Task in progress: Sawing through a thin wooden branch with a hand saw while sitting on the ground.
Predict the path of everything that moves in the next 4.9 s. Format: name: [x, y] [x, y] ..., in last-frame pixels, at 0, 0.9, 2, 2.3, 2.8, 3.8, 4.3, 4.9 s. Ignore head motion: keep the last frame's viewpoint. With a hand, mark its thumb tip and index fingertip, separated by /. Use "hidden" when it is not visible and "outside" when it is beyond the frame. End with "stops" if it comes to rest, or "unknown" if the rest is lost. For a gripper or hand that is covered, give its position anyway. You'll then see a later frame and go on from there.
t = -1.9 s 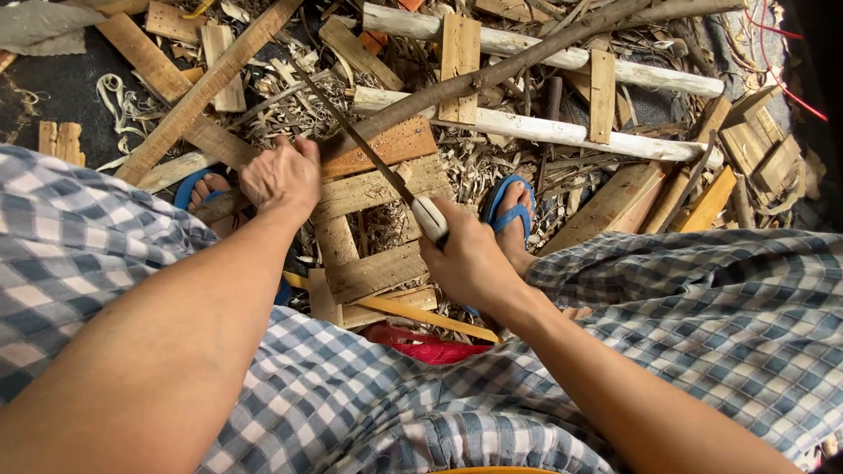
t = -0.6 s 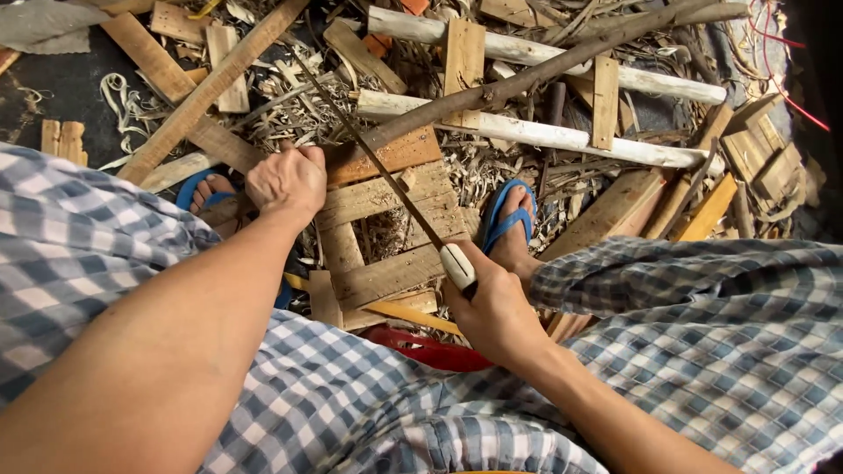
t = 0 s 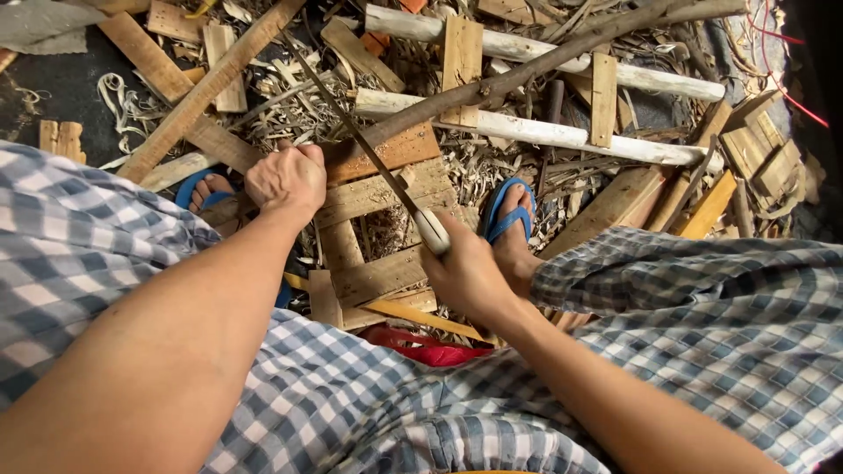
hand saw with white and black handle: [404, 198] [418, 220] [391, 180] [432, 234] [437, 240] [425, 221] [429, 223] [378, 165]
right hand: [420, 254]/[415, 223] [427, 272]/[420, 235] [405, 230]/[399, 202] [442, 286]/[436, 247] [448, 287]/[437, 260] [439, 274]/[432, 249] [442, 276]/[434, 247] [395, 218]/[391, 198]

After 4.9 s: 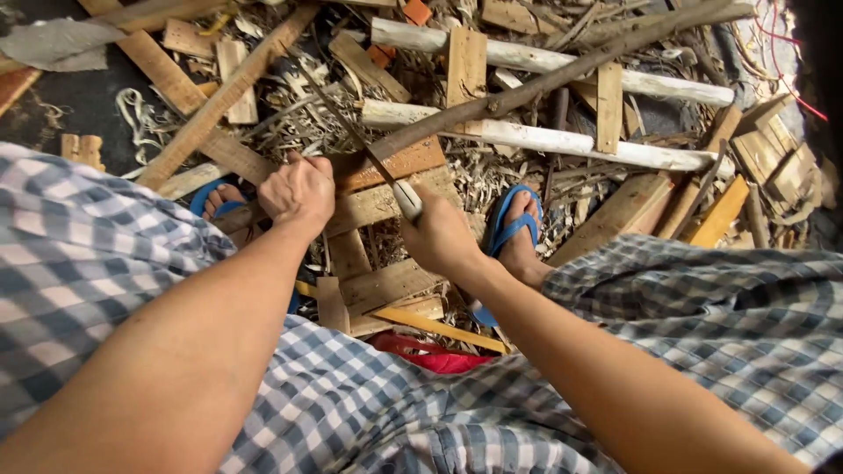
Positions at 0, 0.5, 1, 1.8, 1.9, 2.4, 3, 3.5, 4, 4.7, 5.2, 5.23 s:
long thin brown branch: [490, 105] [489, 105] [489, 107] [492, 107] [493, 109] [501, 129] [501, 128] [506, 126] [502, 126] [510, 128] [504, 119] [502, 119]
left hand: [308, 160]/[297, 166] [309, 157]/[300, 169] [309, 159]/[292, 157] [314, 151]/[296, 160] [320, 153]/[298, 163] [346, 165]/[317, 166] [347, 190]/[328, 173] [358, 199]/[334, 176] [355, 206]/[330, 182] [337, 239]/[322, 185] [342, 223]/[324, 176] [340, 221]/[324, 175]
right hand: [401, 226]/[398, 207] [402, 227]/[400, 207] [396, 223]/[394, 201] [399, 215]/[392, 190] [401, 217]/[396, 193] [413, 224]/[412, 206] [413, 219]/[409, 202] [413, 220]/[410, 204] [409, 222]/[406, 200] [409, 233]/[408, 213] [401, 220]/[403, 203] [401, 219]/[403, 202]

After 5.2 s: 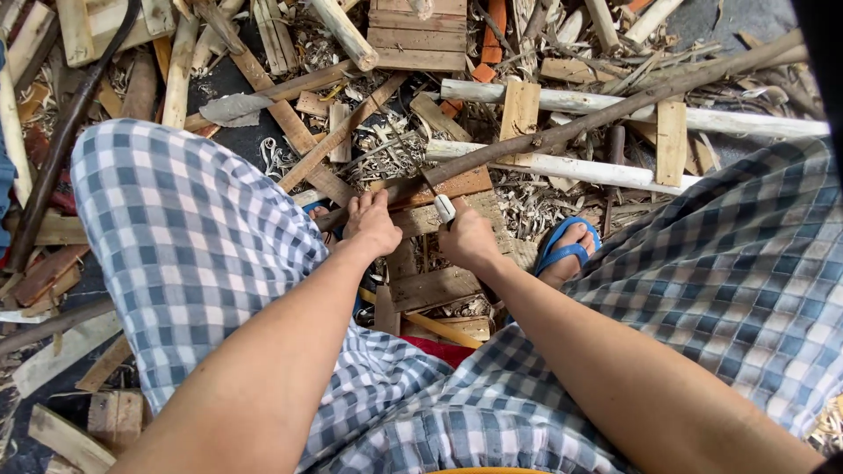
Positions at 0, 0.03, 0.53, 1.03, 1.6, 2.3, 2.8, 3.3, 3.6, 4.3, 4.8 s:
hand saw with white and black handle: [432, 188] [432, 188] [436, 186] [423, 188] [416, 178] [441, 219] [456, 226] [465, 234] [436, 204] [453, 216] [442, 207]
long thin brown branch: [535, 141] [533, 141] [536, 143] [527, 144] [526, 129] [520, 122] [526, 117] [529, 112] [525, 121] [529, 110] [528, 112]
left hand: [394, 234]/[382, 196] [393, 232]/[383, 196] [383, 192]/[372, 195] [384, 172]/[362, 185] [367, 179]/[356, 195] [362, 175]/[372, 195] [364, 176]/[368, 198] [369, 172]/[372, 191] [368, 174]/[373, 192] [369, 168]/[368, 184] [370, 172]/[365, 187]
right hand: [439, 230]/[444, 216] [439, 229]/[444, 216] [444, 224]/[448, 214] [432, 227]/[437, 215] [432, 220]/[436, 202] [450, 263]/[450, 243] [470, 265]/[467, 236] [468, 273]/[469, 249] [447, 250]/[446, 233] [462, 263]/[463, 241] [451, 252]/[454, 234]

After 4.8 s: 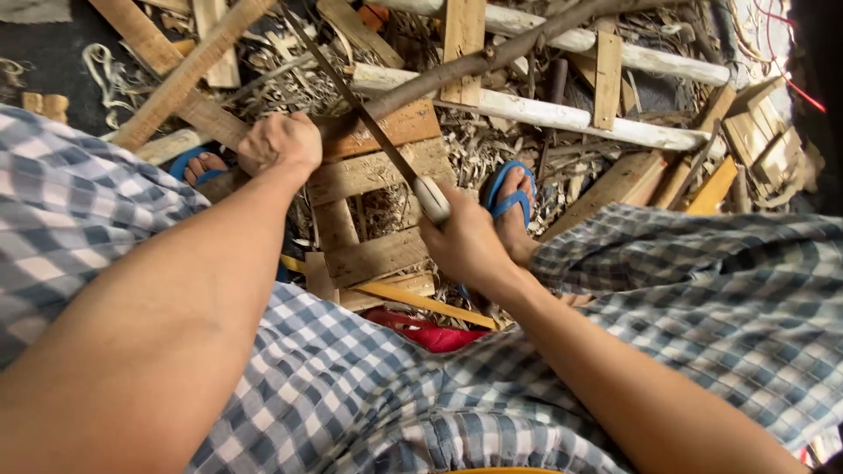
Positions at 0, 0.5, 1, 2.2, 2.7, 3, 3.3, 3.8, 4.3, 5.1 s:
hand saw with white and black handle: [406, 170] [399, 165] [390, 148] [438, 214] [383, 143] [382, 134] [380, 137] [423, 192] [429, 195] [409, 169]
long thin brown branch: [486, 59] [492, 61] [492, 65] [495, 63] [491, 63] [482, 62] [481, 66] [483, 64] [493, 74] [490, 76]
left hand: [293, 116]/[286, 134] [298, 117]/[294, 138] [303, 124]/[299, 144] [297, 116]/[294, 139] [290, 106]/[288, 127] [288, 96]/[294, 126] [306, 89]/[298, 131] [275, 117]/[277, 151] [305, 119]/[298, 149] [296, 114]/[294, 143]
right hand: [418, 225]/[418, 203] [416, 221]/[417, 201] [407, 208]/[404, 189] [444, 259]/[441, 235] [402, 193]/[397, 179] [400, 184]/[399, 172] [401, 185]/[398, 172] [433, 249]/[429, 222] [444, 249]/[441, 228] [425, 231]/[422, 207]

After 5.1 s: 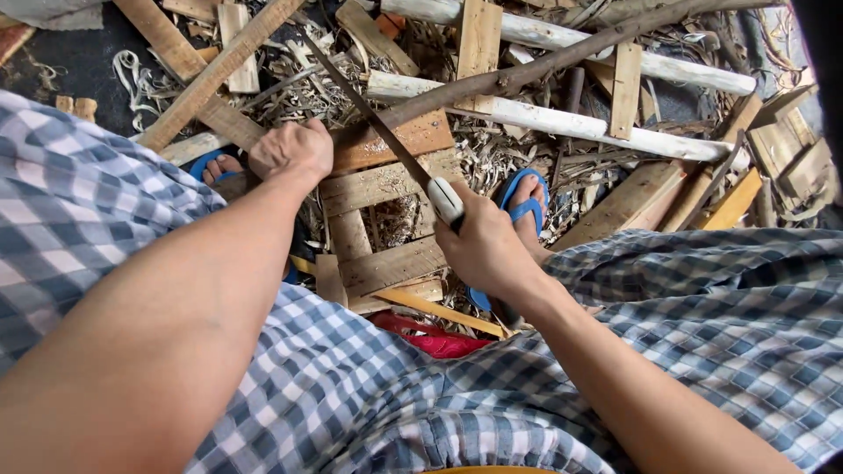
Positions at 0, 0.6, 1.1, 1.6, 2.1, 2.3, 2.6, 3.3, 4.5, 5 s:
hand saw with white and black handle: [418, 171] [448, 215] [440, 210] [446, 214] [435, 200] [391, 150] [420, 181] [415, 182] [408, 169] [404, 164]
right hand: [433, 232]/[429, 209] [461, 263]/[454, 239] [454, 253]/[447, 228] [456, 262]/[454, 241] [448, 249]/[451, 229] [409, 201]/[405, 188] [434, 238]/[435, 217] [436, 238]/[434, 218] [426, 225]/[424, 202] [421, 223]/[419, 206]

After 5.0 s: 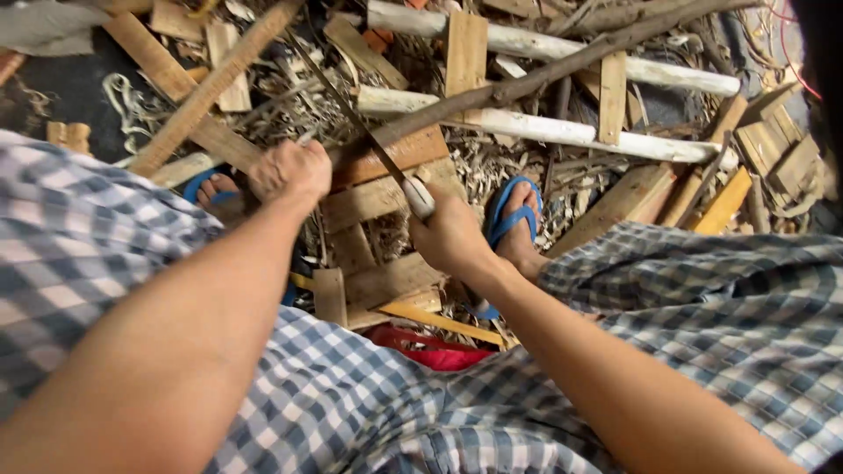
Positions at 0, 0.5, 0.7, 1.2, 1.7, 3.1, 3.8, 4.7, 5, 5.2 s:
hand saw with white and black handle: [395, 171] [392, 173] [416, 203] [431, 215] [440, 220] [414, 160] [421, 192] [418, 194] stops
long thin brown branch: [494, 93] [488, 93] [490, 93] [494, 87] [497, 81] [488, 93] [498, 98] [492, 86] [492, 76] [485, 86]
left hand: [309, 138]/[299, 160] [306, 141]/[296, 164] [298, 134]/[295, 155] [291, 129]/[294, 139] [299, 129]/[298, 147] [301, 132]/[293, 152] [310, 145]/[288, 137] [296, 135]/[302, 170] [294, 139]/[294, 169] [290, 138]/[293, 164]
right hand: [414, 229]/[411, 212] [411, 227]/[409, 207] [429, 253]/[424, 227] [436, 261]/[435, 238] [453, 264]/[446, 242] [431, 218]/[430, 202] [434, 247]/[432, 226] [431, 249]/[428, 233] [430, 244]/[425, 227] [427, 245]/[425, 227]

